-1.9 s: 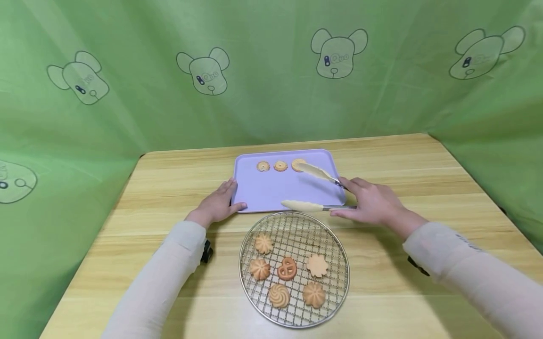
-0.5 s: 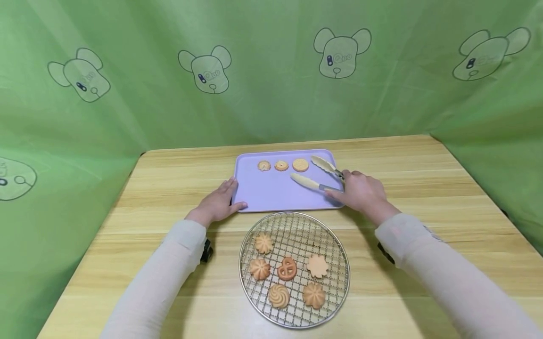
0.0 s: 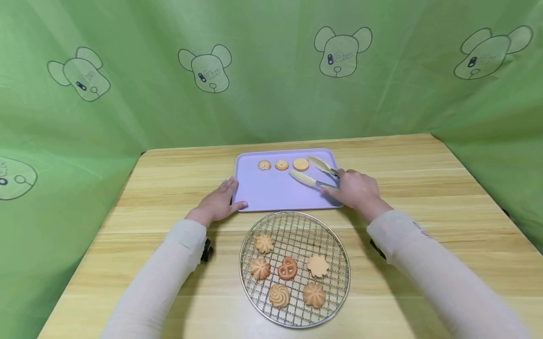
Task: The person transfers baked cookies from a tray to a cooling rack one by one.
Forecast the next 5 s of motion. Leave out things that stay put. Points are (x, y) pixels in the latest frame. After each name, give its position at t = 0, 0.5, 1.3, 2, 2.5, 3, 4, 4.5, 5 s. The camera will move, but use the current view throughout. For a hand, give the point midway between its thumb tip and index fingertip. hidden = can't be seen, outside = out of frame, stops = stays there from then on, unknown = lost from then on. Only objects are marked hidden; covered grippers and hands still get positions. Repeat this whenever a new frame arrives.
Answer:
metal tongs with cream tips: (320, 176) (319, 175) (319, 174) (320, 170) (322, 175) (327, 185) (331, 206) (331, 219) (327, 228)
round dotted biscuit: (301, 164) (301, 164) (301, 163) (297, 158) (293, 165) (295, 177) (295, 208) (295, 224) (291, 236)
right hand: (343, 182) (342, 182) (342, 179) (344, 174) (347, 180) (352, 189) (357, 209) (356, 219) (352, 225)

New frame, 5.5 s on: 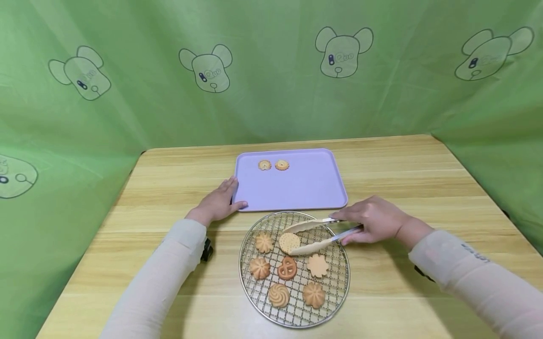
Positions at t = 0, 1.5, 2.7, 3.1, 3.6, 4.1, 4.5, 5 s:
metal tongs with cream tips: (327, 233) (320, 218) (305, 193) (303, 181) (306, 177) (305, 175) stops
right hand: (349, 228) (340, 215) (323, 194) (323, 183) (326, 178) (326, 177) stops

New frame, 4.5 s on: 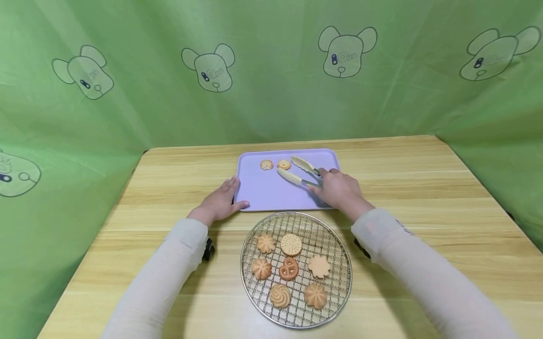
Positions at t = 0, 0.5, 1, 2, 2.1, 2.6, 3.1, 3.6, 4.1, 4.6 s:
metal tongs with cream tips: (305, 174) (304, 174) (304, 174) (314, 176) (315, 177) (319, 187) (325, 200) (322, 207) (322, 211) (322, 215)
small ridged ring cookie: (284, 165) (284, 164) (285, 164) (287, 164) (286, 165) (287, 173) (286, 193) (283, 207) (282, 217) (283, 222)
right hand: (327, 177) (324, 177) (325, 177) (336, 180) (337, 181) (342, 190) (348, 202) (348, 208) (345, 211) (344, 214)

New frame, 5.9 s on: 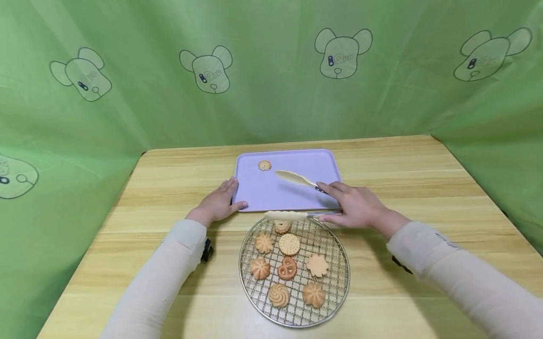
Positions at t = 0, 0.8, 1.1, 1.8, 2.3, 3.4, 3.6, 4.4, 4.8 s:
metal tongs with cream tips: (307, 200) (290, 184) (290, 180) (286, 175) (283, 175) (281, 173) (281, 172) (296, 170) (307, 172)
small ridged ring cookie: (265, 166) (265, 166) (265, 166) (265, 166) (265, 166) (264, 166) (264, 166) (272, 162) (278, 162)
right hand: (331, 200) (314, 184) (313, 181) (308, 177) (306, 182) (303, 179) (304, 179) (318, 175) (330, 177)

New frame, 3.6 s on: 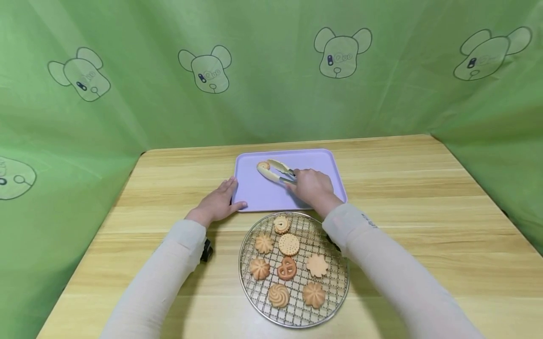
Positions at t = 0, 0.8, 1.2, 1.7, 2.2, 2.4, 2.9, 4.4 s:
metal tongs with cream tips: (281, 172) (295, 170) (307, 172) (320, 182) (332, 190) (338, 193) (346, 205) (356, 228)
small ridged ring cookie: (264, 166) (271, 162) (278, 161) (285, 173) (291, 183) (295, 188) (303, 204) (312, 235)
right hand: (303, 179) (318, 175) (330, 176) (345, 185) (356, 192) (361, 196) (370, 207) (379, 227)

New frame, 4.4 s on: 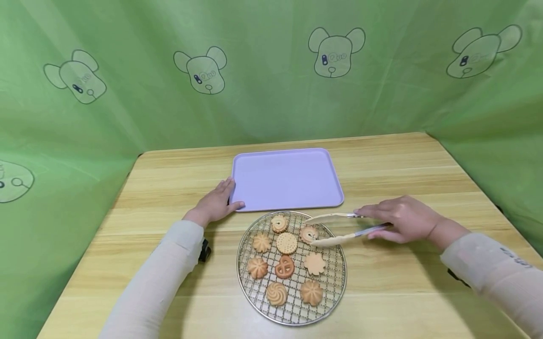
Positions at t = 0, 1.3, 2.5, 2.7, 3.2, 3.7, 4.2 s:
metal tongs with cream tips: (352, 226) (344, 193) (350, 167) (355, 165) (363, 164) (367, 167) (368, 168)
right hand: (374, 224) (367, 197) (370, 169) (373, 168) (380, 166) (383, 169) (383, 173)

